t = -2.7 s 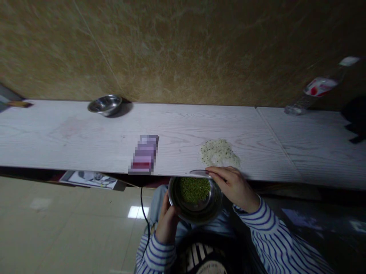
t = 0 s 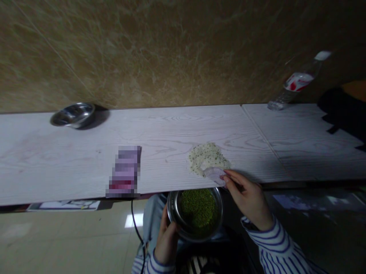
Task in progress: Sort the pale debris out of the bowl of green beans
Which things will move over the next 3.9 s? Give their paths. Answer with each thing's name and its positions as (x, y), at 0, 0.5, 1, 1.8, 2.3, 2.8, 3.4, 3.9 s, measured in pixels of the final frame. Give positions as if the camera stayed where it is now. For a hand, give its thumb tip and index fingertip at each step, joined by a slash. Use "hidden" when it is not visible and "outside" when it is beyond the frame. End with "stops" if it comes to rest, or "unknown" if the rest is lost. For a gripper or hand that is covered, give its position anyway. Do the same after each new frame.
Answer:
clear plastic protractor scraper: (215, 174) (217, 176) (214, 177) (209, 179) (214, 182) (212, 181) (210, 179) (208, 182)
left hand: (179, 218)/(171, 199) (182, 220)/(175, 200) (182, 221)/(174, 200) (182, 223)/(174, 202) stops
right hand: (225, 179)/(222, 172) (228, 181)/(223, 174) (225, 182)/(220, 175) (220, 183)/(215, 176) (226, 187)/(221, 180) (223, 187)/(219, 179) (223, 184)/(218, 176) (220, 187)/(215, 180)

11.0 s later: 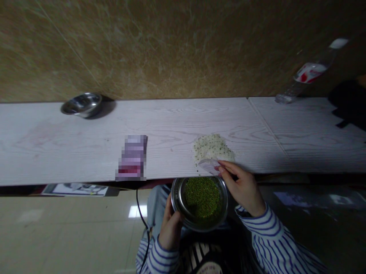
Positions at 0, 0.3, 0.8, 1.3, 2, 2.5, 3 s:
right hand: (221, 169)/(216, 162) (219, 167)/(215, 160) (218, 166)/(212, 162) (215, 164)/(207, 161) (218, 166)/(211, 164) (216, 165)/(210, 162) (215, 163)/(209, 158)

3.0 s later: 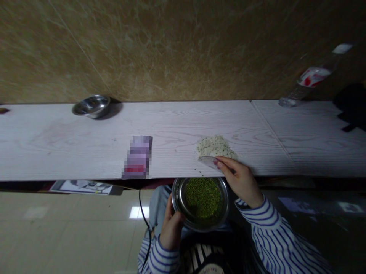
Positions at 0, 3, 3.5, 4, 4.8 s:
clear plastic protractor scraper: (209, 161) (206, 158) (206, 159) (198, 159) (197, 176)
right hand: (218, 164)/(212, 159) (217, 159)/(212, 154) (216, 161)/(210, 155) (208, 159)/(201, 156) (206, 174)/(199, 174)

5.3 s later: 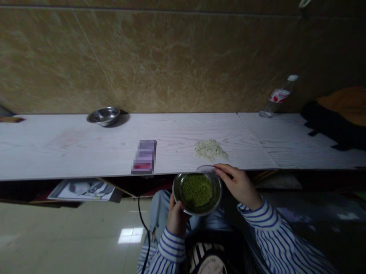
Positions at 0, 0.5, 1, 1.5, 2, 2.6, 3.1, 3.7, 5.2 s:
steel bowl of green mung beans: (197, 193) (200, 193) (207, 190) (213, 191) stops
clear plastic protractor scraper: (206, 169) (220, 164) (247, 163) (237, 164) (219, 166) (216, 157) (218, 150) (225, 145) (223, 150)
left hand: (186, 205)/(180, 189) (189, 200)/(183, 184) (194, 194)/(190, 182) (201, 194)/(195, 181) (202, 191)/(196, 180) (201, 193)/(195, 181) (203, 190)/(197, 178) (201, 192)/(195, 179) (200, 193)/(195, 179)
right hand: (217, 170)/(211, 167) (230, 169)/(227, 162) (254, 167)/(252, 163) (247, 165)/(243, 165) (230, 167)/(225, 166) (225, 158)/(221, 157) (228, 151)/(224, 150) (229, 144)/(228, 143) (229, 152)/(227, 150)

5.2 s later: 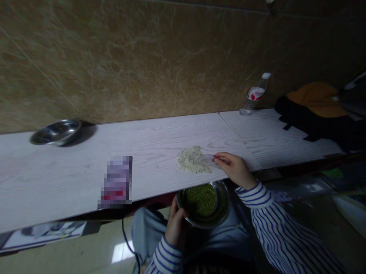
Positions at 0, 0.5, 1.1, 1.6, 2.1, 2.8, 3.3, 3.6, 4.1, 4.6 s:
clear plastic protractor scraper: (208, 158) (210, 166) (206, 168) (208, 168) (213, 172) (211, 172) (207, 170) (213, 167) (215, 171) (214, 173)
right hand: (215, 160)/(212, 157) (219, 167)/(215, 165) (215, 168)/(210, 166) (217, 169)/(212, 166) (223, 173)/(218, 171) (221, 173)/(216, 171) (216, 170)/(211, 168) (223, 168)/(217, 166) (224, 172)/(219, 170) (224, 175)/(219, 172)

